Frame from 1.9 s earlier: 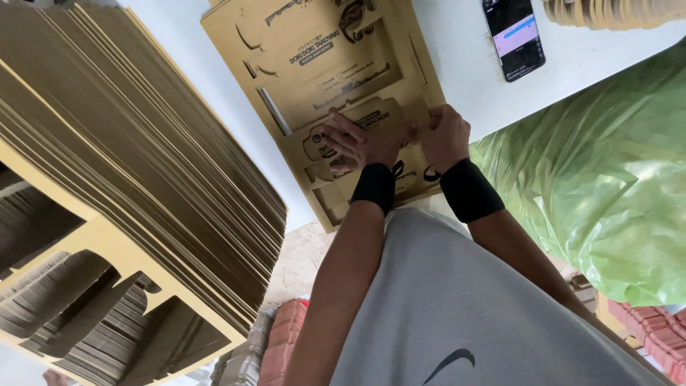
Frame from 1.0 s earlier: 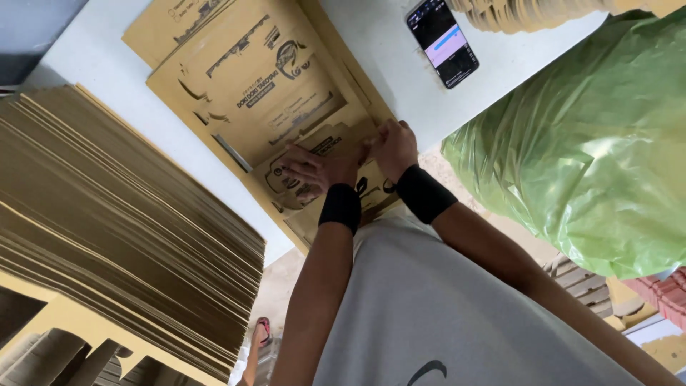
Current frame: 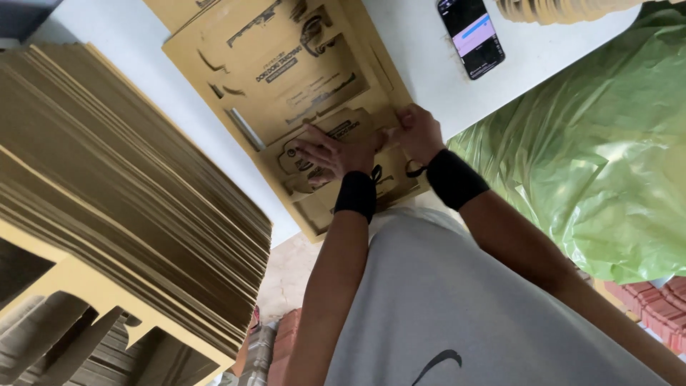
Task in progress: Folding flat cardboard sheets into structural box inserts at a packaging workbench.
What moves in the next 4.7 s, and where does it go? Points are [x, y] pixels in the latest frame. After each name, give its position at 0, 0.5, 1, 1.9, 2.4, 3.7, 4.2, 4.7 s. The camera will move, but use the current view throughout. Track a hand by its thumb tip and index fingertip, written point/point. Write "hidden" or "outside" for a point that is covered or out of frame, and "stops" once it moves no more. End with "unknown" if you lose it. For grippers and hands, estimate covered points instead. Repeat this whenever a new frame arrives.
right hand: [391, 130]/[398, 116] [403, 129]/[406, 111] [394, 135]/[393, 124] [400, 133]/[408, 124] [402, 129]/[405, 128] [393, 127]/[397, 126] stops

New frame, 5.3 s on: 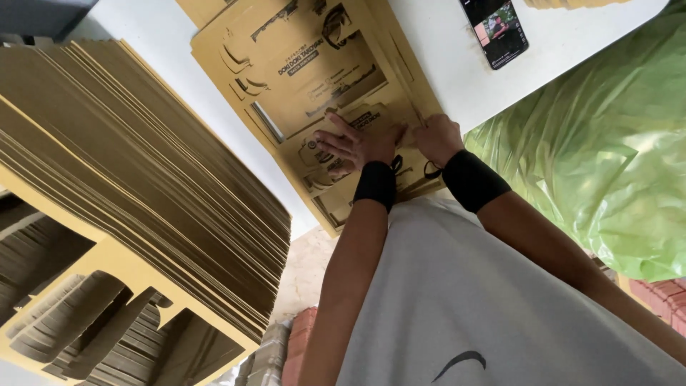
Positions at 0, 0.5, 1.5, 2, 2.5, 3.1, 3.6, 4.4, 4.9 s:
die-cut cardboard offcut frames: [330, 116] [332, 119] [333, 116] [334, 118] [332, 115] [332, 108] [333, 108] [341, 105] [347, 100]
left hand: [402, 119]/[324, 117] [399, 117]/[326, 115] [398, 120]/[324, 116] [396, 121]/[322, 117] [397, 127]/[326, 118] [405, 145]/[339, 111] [410, 149]/[349, 108] [391, 138]/[337, 109] [403, 125]/[331, 112]
right hand: [417, 129]/[422, 125] [422, 126]/[427, 133] [421, 128]/[428, 140] [419, 127]/[424, 140] [413, 134]/[429, 131] [415, 122]/[427, 126] [416, 139]/[420, 140] [418, 118]/[421, 135] [416, 123]/[427, 135]

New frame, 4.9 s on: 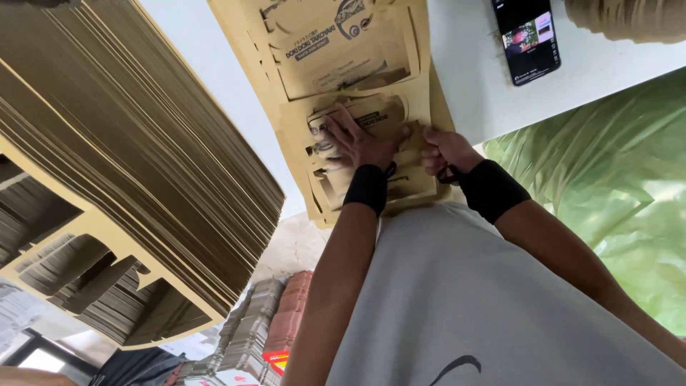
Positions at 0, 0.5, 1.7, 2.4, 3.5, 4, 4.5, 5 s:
die-cut cardboard offcut frames: [354, 93] [339, 102] [337, 98] [327, 108] [217, 61] [333, 98] [332, 98] [301, 97]
left hand: [406, 130]/[334, 104] [395, 135]/[333, 113] [289, 121]/[274, 99] [284, 136]/[264, 129] [176, 108]/[90, 95] [305, 145]/[285, 134] [306, 138]/[290, 131] [269, 131]/[251, 123]
right hand: [421, 128]/[430, 143] [401, 152]/[411, 154] [412, 133]/[422, 136] [403, 130]/[434, 96] [402, 26]/outside [401, 101]/[397, 73] [395, 97]/[389, 66] [342, 74]/[351, 57]

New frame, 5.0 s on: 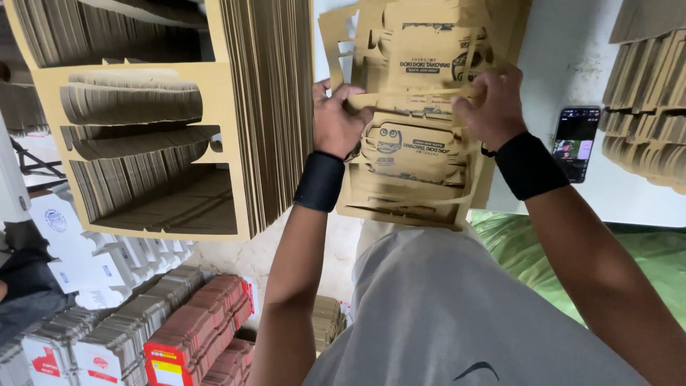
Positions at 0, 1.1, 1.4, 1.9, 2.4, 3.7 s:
die-cut cardboard offcut frames: [416, 99] [432, 113] [423, 120] [423, 122] [426, 121] [451, 137]
left hand: [370, 110]/[363, 95] [380, 121]/[374, 102] [375, 128]/[371, 110] [376, 133]/[371, 112] [382, 138]/[379, 118] [382, 151]/[377, 124]
right hand: [458, 99]/[472, 92] [494, 127]/[504, 120] [469, 136]/[476, 127] [458, 139]/[473, 121] [458, 141]/[476, 127] [518, 164]/[533, 140]

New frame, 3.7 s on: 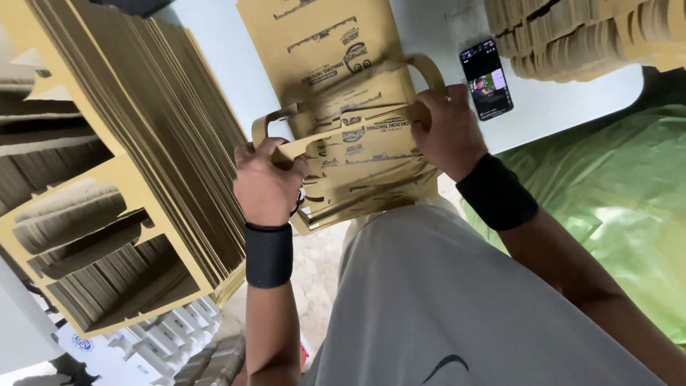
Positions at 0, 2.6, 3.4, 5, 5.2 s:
die-cut cardboard offcut frames: [348, 127] outside [74, 179] [59, 180] [59, 180]
left hand: [297, 164]/[281, 143] outside [40, 216]/[29, 194] [245, 297]/[247, 292] [284, 262]/[282, 256]

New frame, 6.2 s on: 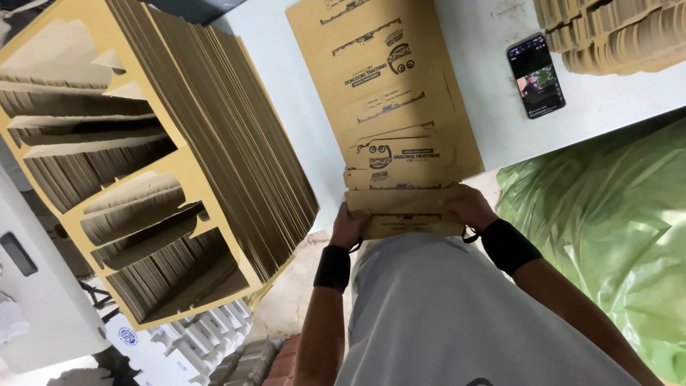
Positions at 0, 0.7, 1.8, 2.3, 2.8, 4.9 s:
bunch of printed cardboard box blanks: [405, 188] [400, 152] [435, 188] [477, 188] outside hidden
left hand: [379, 208]/[363, 207] [367, 167]/[333, 140] [421, 217]/[418, 209] [586, 127]/[567, 52] [462, 307]/[455, 265] [407, 229]/[405, 230]
right hand: [449, 205]/[451, 203] [434, 146]/[461, 100] [498, 156]/[516, 85] [592, 183]/[559, 163] outside outside

